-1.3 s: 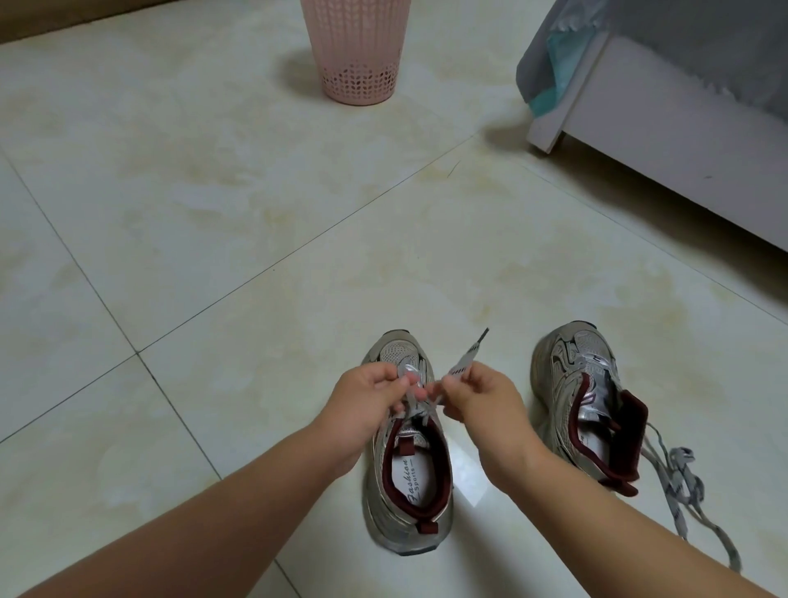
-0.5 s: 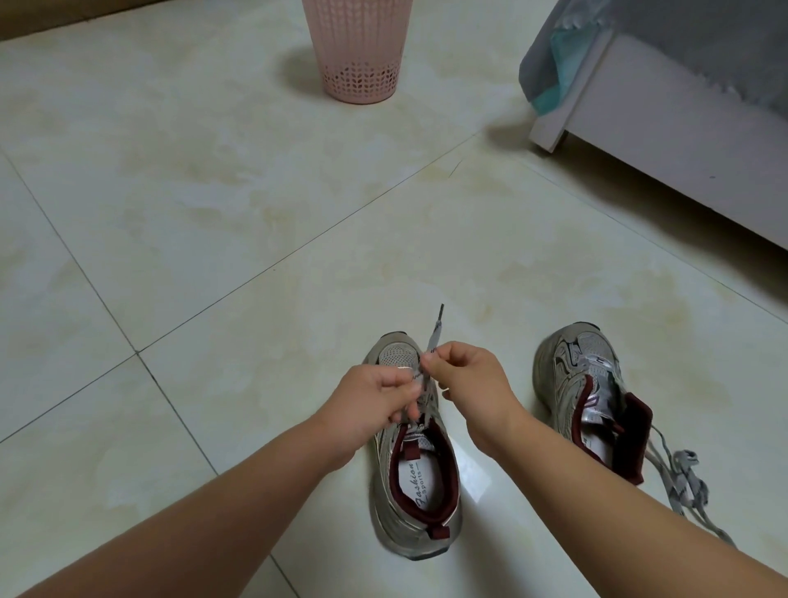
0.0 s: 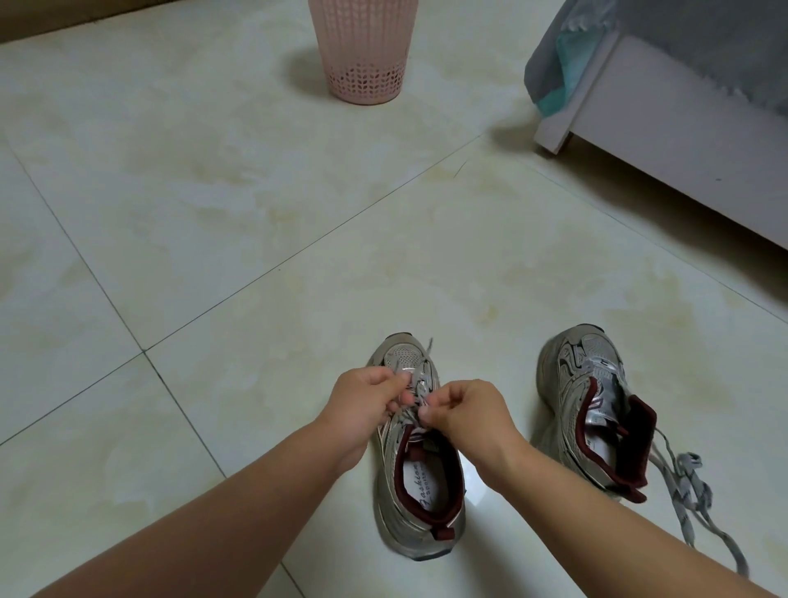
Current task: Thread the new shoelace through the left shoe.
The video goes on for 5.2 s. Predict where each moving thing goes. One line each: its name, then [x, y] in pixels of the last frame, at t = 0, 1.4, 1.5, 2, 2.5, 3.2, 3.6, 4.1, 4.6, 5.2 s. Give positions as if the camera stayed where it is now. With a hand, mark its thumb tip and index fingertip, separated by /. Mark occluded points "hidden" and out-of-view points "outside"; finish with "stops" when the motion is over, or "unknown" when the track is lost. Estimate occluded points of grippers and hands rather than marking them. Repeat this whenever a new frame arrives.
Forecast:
silver sneaker with maroon lining: [417, 450] [417, 450] [417, 450] [417, 450] [417, 450] [417, 450] [417, 450] [420, 450] [333, 394] [355, 410]
gray patterned shoelace: [417, 396] [423, 411] [421, 412] [422, 416] [420, 409] [419, 414] [418, 412] [413, 414] [332, 358] [320, 350]
left hand: [408, 375]/[414, 390] [426, 426]/[425, 418] [421, 419]/[418, 414] [416, 413]/[423, 425] [418, 415]/[430, 420] [391, 382]/[394, 391] [397, 383]/[396, 379] [421, 448]/[395, 439] [310, 375]/[308, 363] [434, 402]/[437, 397]
right hand: [417, 409]/[420, 415] [429, 407]/[431, 426] [422, 419]/[421, 430] [432, 420]/[436, 416] [414, 424]/[424, 416] [450, 443]/[459, 459] [441, 441]/[453, 460] [439, 456]/[457, 443] [375, 408]/[378, 398] [523, 468]/[507, 456]

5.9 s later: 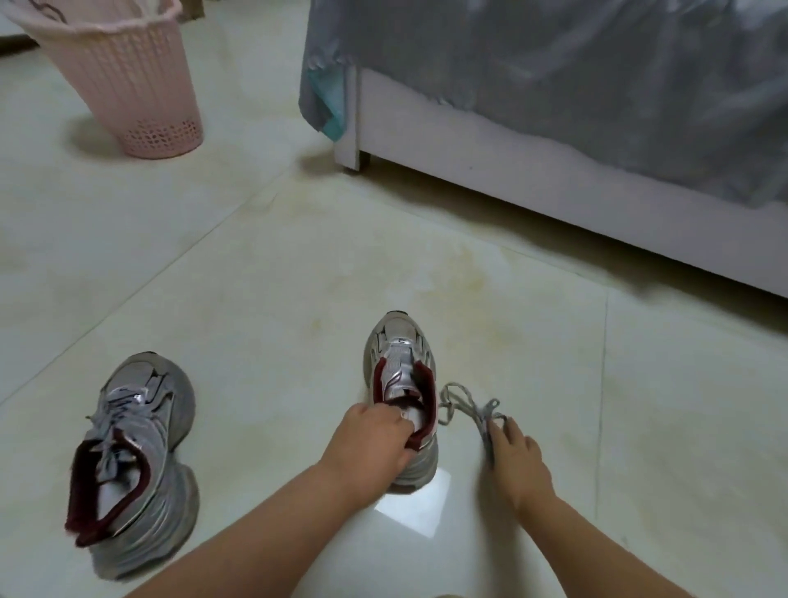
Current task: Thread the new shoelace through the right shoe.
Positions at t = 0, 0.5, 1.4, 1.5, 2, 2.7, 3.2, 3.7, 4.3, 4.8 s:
silver sneaker with maroon lining: [401, 395] [346, 429] [320, 444] [320, 444] [320, 444] [320, 444] [324, 436] stops
gray patterned shoelace: [478, 413] [425, 404] [290, 377] [286, 385] [285, 345] [296, 325] [290, 348] [288, 349] [290, 346] [288, 340]
left hand: [412, 436]/[403, 424] [349, 556]/[331, 519] [164, 330]/[183, 340] [163, 335]/[159, 335] [280, 344]/[270, 357] [230, 346]/[235, 345] [324, 381]/[328, 379] [317, 379]/[319, 385] [318, 380]/[330, 374] [296, 337]/[288, 348]
right hand: [496, 449]/[490, 415] [440, 406]/[434, 407] [356, 374]/[354, 390] [348, 378]/[341, 391] [302, 345]/[286, 340] [370, 370]/[362, 364] [352, 373]/[351, 367] [347, 378]/[347, 368] [327, 399]/[341, 382] [337, 392]/[353, 382]

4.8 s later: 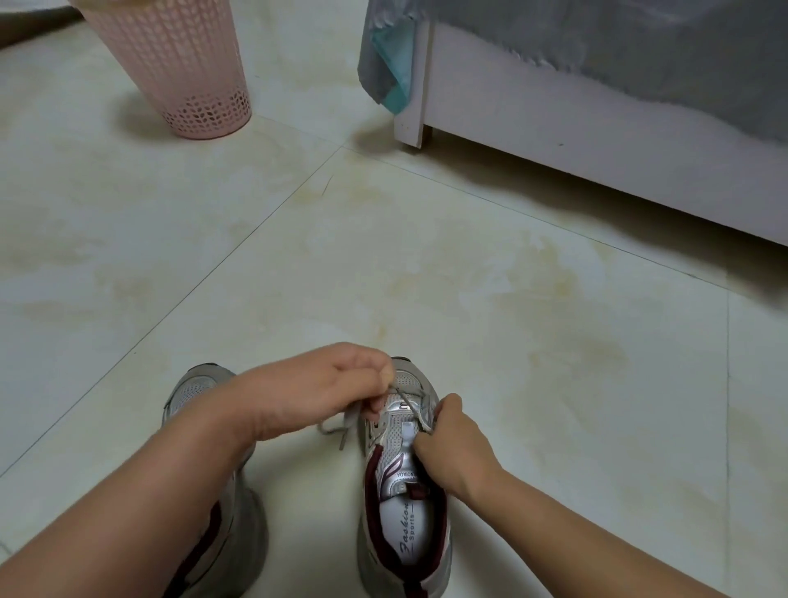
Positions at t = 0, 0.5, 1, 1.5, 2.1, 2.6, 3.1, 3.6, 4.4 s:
gray patterned shoelace: [384, 397] [354, 386] [412, 396] [413, 413] [379, 373] [379, 395] [383, 390] [332, 389] [375, 376]
left hand: [388, 386]/[379, 401] [393, 431]/[390, 400] [374, 445]/[389, 399] [324, 361]/[352, 340] [371, 352]/[367, 342] [380, 386]/[381, 394] [379, 408]/[385, 413] [376, 399]/[385, 412] [375, 436]/[401, 415]
right hand: [416, 426]/[433, 413] [414, 403]/[413, 424] [427, 327]/[404, 357] [486, 366]/[478, 370] [373, 386]/[376, 406] [378, 392]/[377, 410] [404, 428]/[405, 431] [408, 418]/[411, 423] [403, 417]/[406, 409]

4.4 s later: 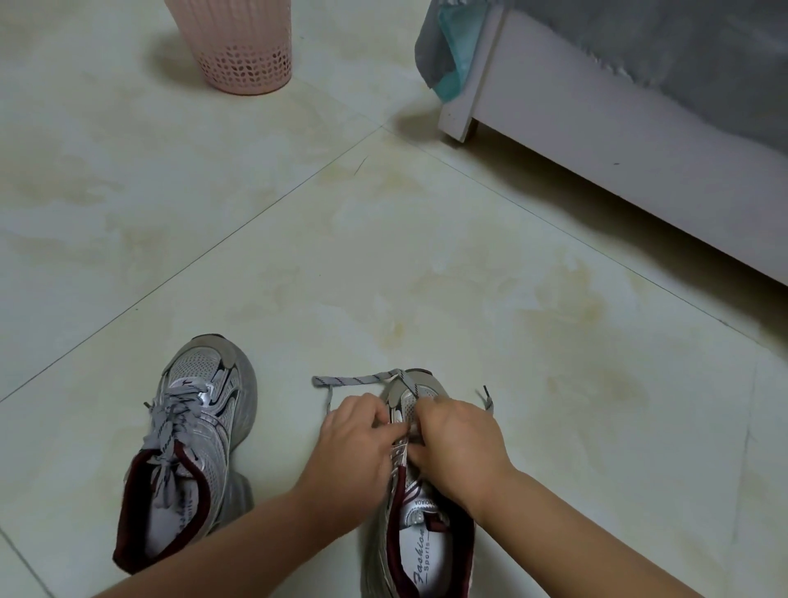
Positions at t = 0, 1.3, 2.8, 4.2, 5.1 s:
silver sneaker with maroon lining: [420, 491] [415, 506] outside [407, 495] [415, 519]
gray patterned shoelace: [392, 379] [433, 470] [479, 395] hidden [393, 345]
left hand: [384, 443]/[413, 424] [383, 490]/[364, 473] [471, 374]/[497, 419] unknown
right hand: [414, 427]/[418, 418] [506, 419]/[519, 479] [497, 434]/[473, 422] [397, 463]/[430, 420] [424, 486]/[381, 493]

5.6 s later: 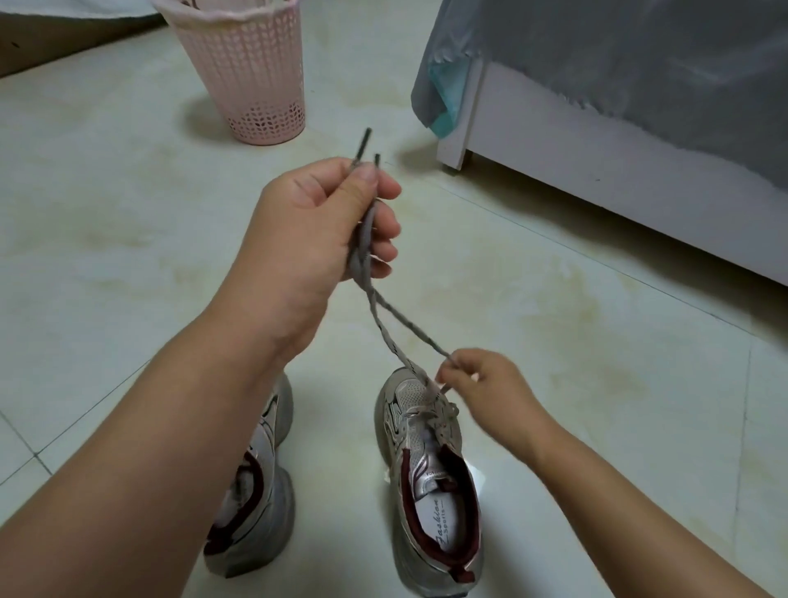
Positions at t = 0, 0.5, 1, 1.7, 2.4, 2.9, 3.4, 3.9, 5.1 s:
silver sneaker with maroon lining: [430, 483] [430, 483] [440, 471] [438, 470] [435, 470] [436, 469] [434, 475] [432, 480] [430, 483]
gray patterned shoelace: [380, 302] [441, 408] [470, 426] [439, 413] [436, 413] [435, 415] [444, 401] [430, 415] [443, 401]
left hand: [371, 168]/[400, 196] [280, 322]/[287, 333] [462, 423]/[432, 444] [431, 439]/[435, 414] [426, 422]/[436, 413] [431, 422]/[434, 421] [419, 422]/[430, 428] [421, 404]/[405, 383] [414, 358]/[415, 343]
right hand: [441, 372]/[434, 389] [615, 252]/[585, 298] [528, 337]/[526, 358] [451, 412]/[453, 422] [451, 408]/[450, 420] [438, 420]/[443, 424] [444, 469]/[460, 459] [439, 464]/[459, 463] [484, 377]/[476, 392]

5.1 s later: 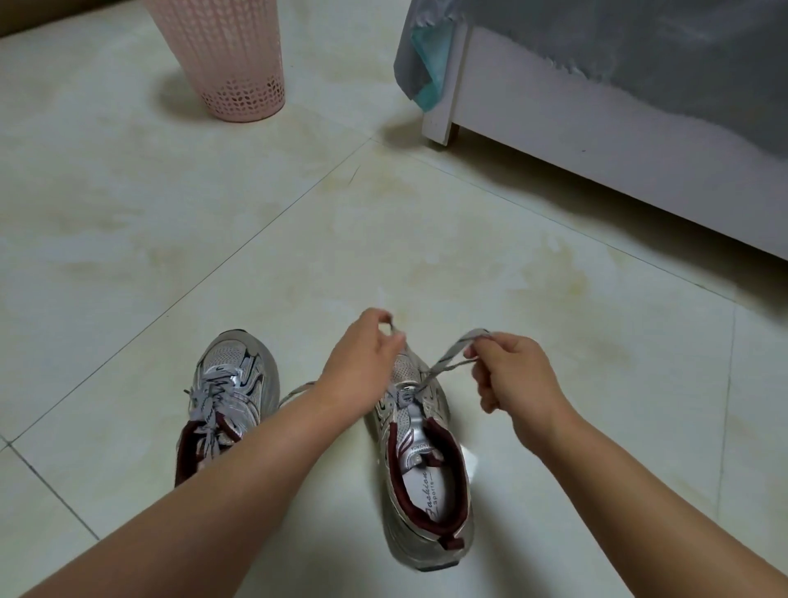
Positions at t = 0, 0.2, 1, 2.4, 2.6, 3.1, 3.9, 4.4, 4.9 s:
silver sneaker with maroon lining: [420, 459] [420, 459] [420, 459] [416, 443] [418, 442] [420, 439] [408, 452] [409, 457] [414, 460]
gray patterned shoelace: [431, 372] [430, 387] [424, 369] [398, 366] [401, 369] [397, 372] [433, 363] [458, 371] [467, 361]
left hand: [400, 329]/[401, 315] [380, 397]/[395, 375] [368, 355]/[360, 381] [388, 390]/[391, 390] [394, 388]/[388, 394] [404, 404]/[399, 390] [375, 417]/[364, 406] [364, 419]/[361, 412] [439, 390]/[432, 391]
right hand: [472, 346]/[464, 361] [498, 379]/[489, 396] [472, 365]/[461, 370] [409, 402]/[406, 400] [406, 405]/[401, 403] [405, 396]/[402, 403] [488, 275]/[495, 282] [685, 180]/[672, 192] [606, 202]/[584, 211]

